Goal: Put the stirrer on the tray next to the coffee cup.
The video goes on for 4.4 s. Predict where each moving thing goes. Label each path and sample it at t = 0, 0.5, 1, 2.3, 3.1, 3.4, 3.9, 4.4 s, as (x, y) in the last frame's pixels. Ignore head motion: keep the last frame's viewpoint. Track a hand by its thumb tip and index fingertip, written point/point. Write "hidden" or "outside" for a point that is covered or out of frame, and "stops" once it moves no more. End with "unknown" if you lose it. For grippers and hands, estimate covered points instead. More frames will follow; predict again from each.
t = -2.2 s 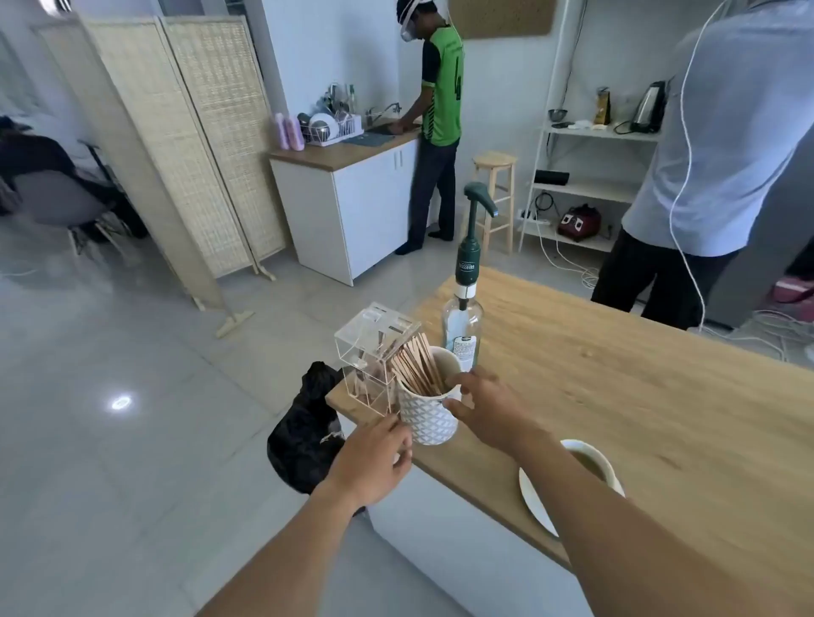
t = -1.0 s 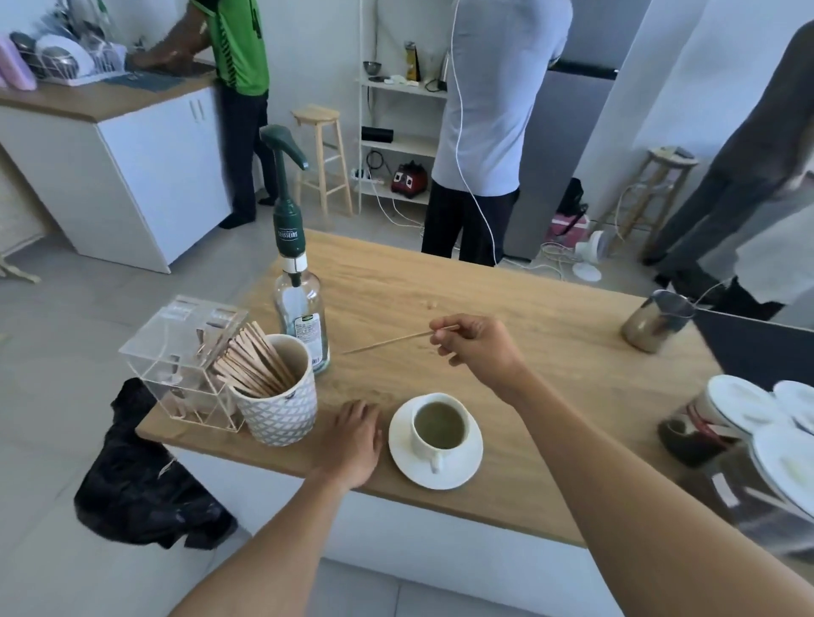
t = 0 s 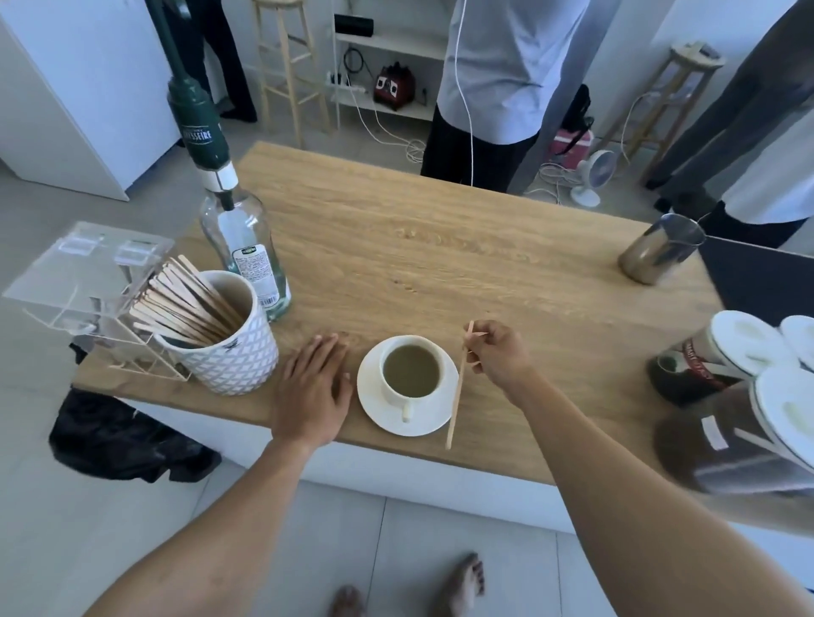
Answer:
wooden stirrer: (459, 385) (467, 387) (447, 391) (447, 405) stops
right hand: (469, 336)/(463, 335) (470, 339)/(463, 340) (447, 348)/(449, 347) (440, 408)/(460, 362) (409, 407)/(423, 342) (409, 409)/(425, 344) (405, 409)/(418, 344) (401, 406)/(418, 339)

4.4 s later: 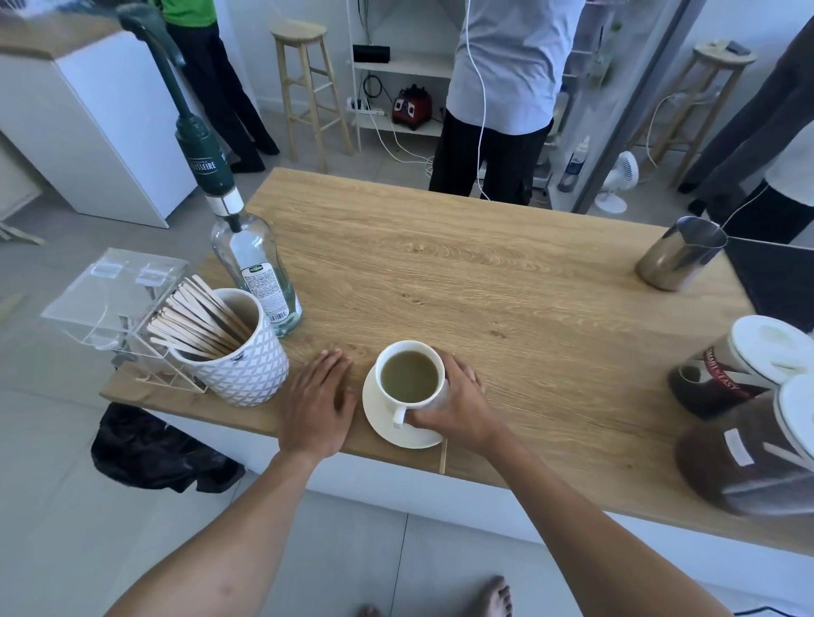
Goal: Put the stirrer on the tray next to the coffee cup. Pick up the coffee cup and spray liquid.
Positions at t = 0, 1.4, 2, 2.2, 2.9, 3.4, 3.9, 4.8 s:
white coffee cup: (410, 379) (304, 279) (170, 185) (168, 155) (150, 122) (149, 128) (138, 131) (203, 183)
left hand: (347, 388)/(346, 362) (109, 153)/(134, 188) outside/(174, 22) outside/(206, 89) outside/(188, 101) (163, 26)/(175, 102) (165, 32)/(192, 106) (169, 197)/(180, 200)
right hand: (401, 418)/(419, 351) (302, 313)/(339, 259) (175, 235)/(245, 183) (170, 206)/(245, 162) (149, 178)/(231, 127) (150, 183)/(225, 136) (143, 189)/(225, 144) (213, 240)/(266, 171)

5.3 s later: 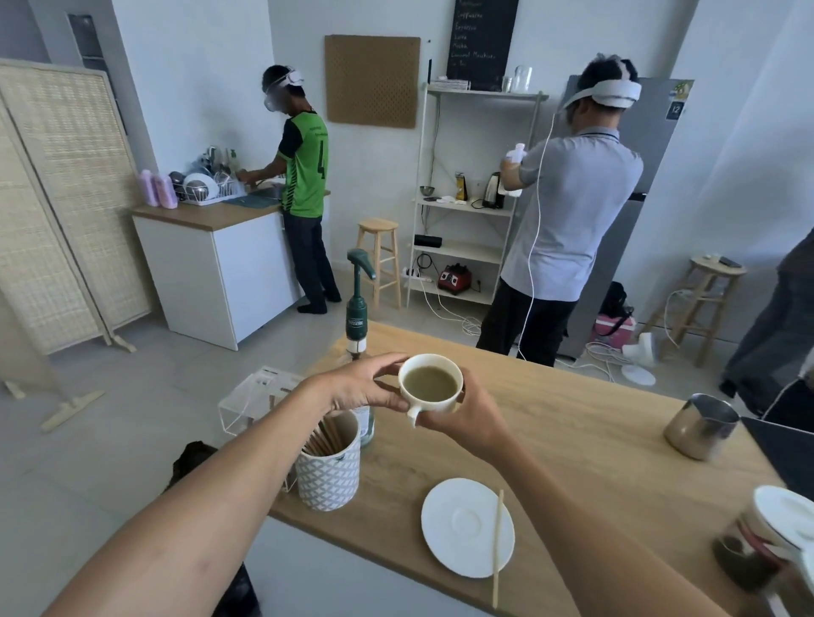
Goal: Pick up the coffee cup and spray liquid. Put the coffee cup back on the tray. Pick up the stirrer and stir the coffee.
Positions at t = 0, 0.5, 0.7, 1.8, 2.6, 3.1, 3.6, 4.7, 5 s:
wooden stirrer: (497, 548) (497, 548) (497, 548) (497, 548) (497, 548) (497, 548) (497, 548) (533, 510) (514, 486)
white coffee cup: (430, 387) (477, 441) (486, 461) (478, 504) (479, 507) stops
left hand: (407, 414)/(418, 365) (458, 471)/(470, 420) (467, 493)/(477, 441) (467, 541)/(465, 481) (466, 545)/(464, 487) (447, 537)/(453, 487) (400, 500)/(405, 491) (407, 525)/(404, 507) (407, 525)/(404, 506)
right hand: (413, 421)/(437, 373) (463, 476)/(485, 423) (471, 495)/(496, 446) (470, 539)/(480, 487) (470, 547)/(482, 490) (484, 555)/(495, 498) (509, 556)/(526, 590) (564, 546)/(556, 550) (567, 521)/(560, 523)

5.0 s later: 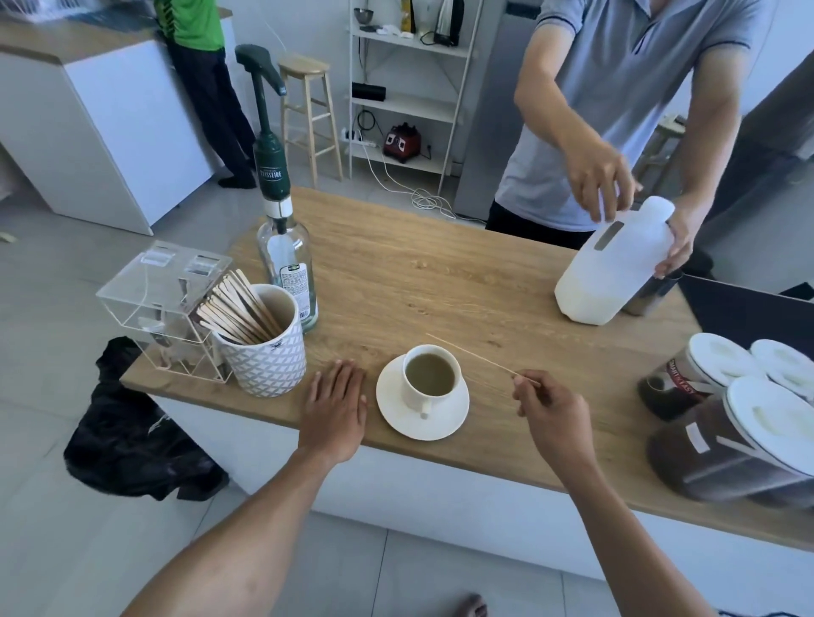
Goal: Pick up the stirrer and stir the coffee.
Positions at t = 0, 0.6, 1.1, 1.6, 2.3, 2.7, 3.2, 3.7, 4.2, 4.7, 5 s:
wooden stirrer: (481, 359) (462, 355) (455, 343) (490, 348) (482, 352) (482, 350) (472, 340) (455, 346) (458, 350) (470, 347) (461, 349)
right hand: (521, 379)/(514, 382) (503, 353)/(497, 359) (471, 345)/(466, 357) (487, 350)/(483, 362) (480, 351)/(476, 363) (483, 348)/(480, 360) (475, 350)/(470, 358) (467, 354)/(462, 366) (478, 352)/(472, 362) (484, 349)/(476, 358) (469, 354)/(461, 363)

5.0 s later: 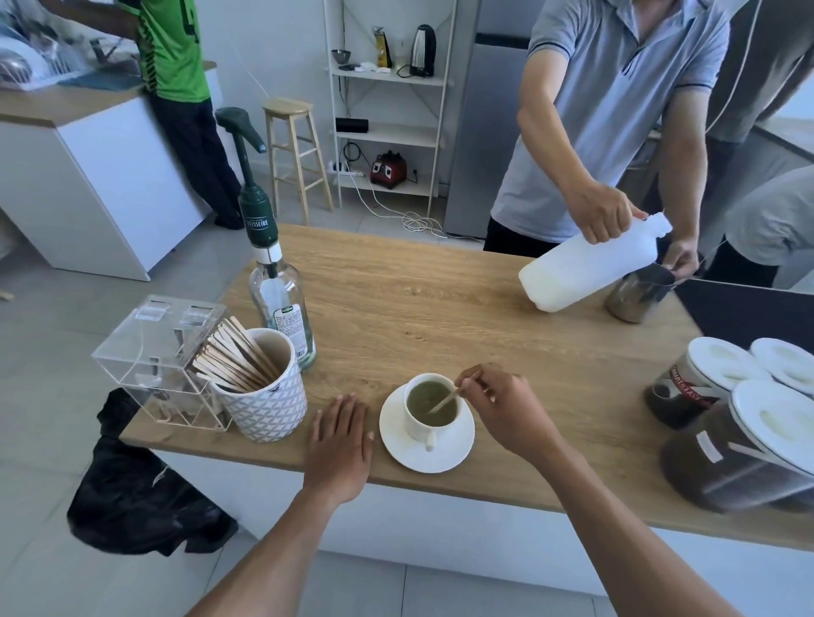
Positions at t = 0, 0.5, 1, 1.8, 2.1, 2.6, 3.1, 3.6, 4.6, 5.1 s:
wooden stirrer: (449, 398) (454, 400) (460, 384) (445, 396) (441, 384) (448, 394) (456, 385) (450, 380) (458, 379) (467, 394)
right hand: (468, 381)/(460, 391) (469, 380)/(461, 390) (475, 368)/(468, 375) (460, 376)/(450, 388) (457, 368)/(447, 375) (464, 372)/(456, 384) (474, 366)/(465, 373) (472, 369)/(460, 375) (487, 362)/(476, 367) (486, 381)/(475, 386)

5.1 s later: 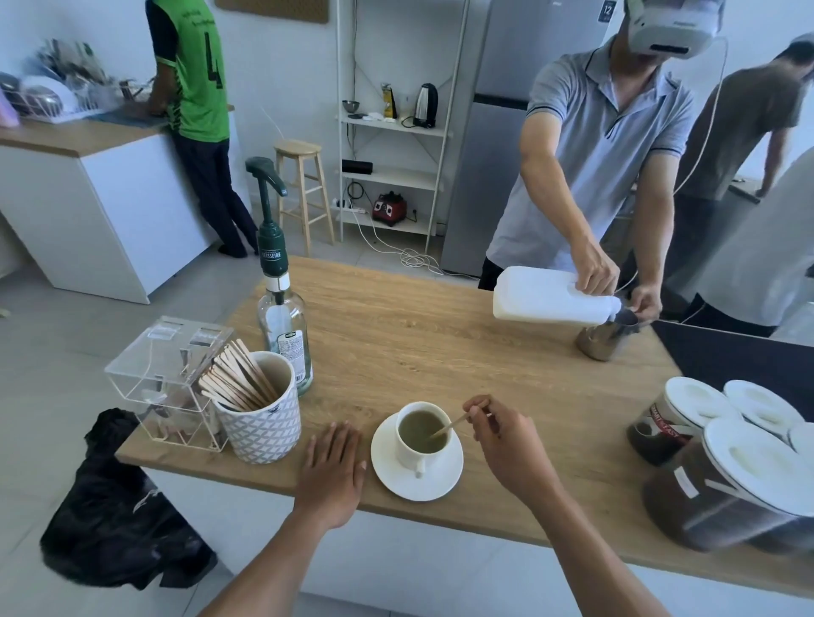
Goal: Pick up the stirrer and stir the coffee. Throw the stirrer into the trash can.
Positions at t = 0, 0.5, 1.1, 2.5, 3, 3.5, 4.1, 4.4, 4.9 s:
wooden stirrer: (458, 421) (452, 412) (457, 392) hidden hidden (136, 488) stops
left hand: (357, 456)/(348, 460) (370, 471)/(352, 438) (330, 496)/(329, 507) outside outside outside/(2, 527) outside/(5, 551) (72, 563)/(53, 601) (274, 551)/(271, 572)
right hand: (476, 409)/(466, 414) (504, 402)/(494, 404) (530, 399)/(509, 398) outside/(4, 472) (33, 457)/(36, 464) (65, 469)/(82, 473) (51, 496)/(66, 520) (145, 533)/(155, 561) (373, 538)/(386, 577)

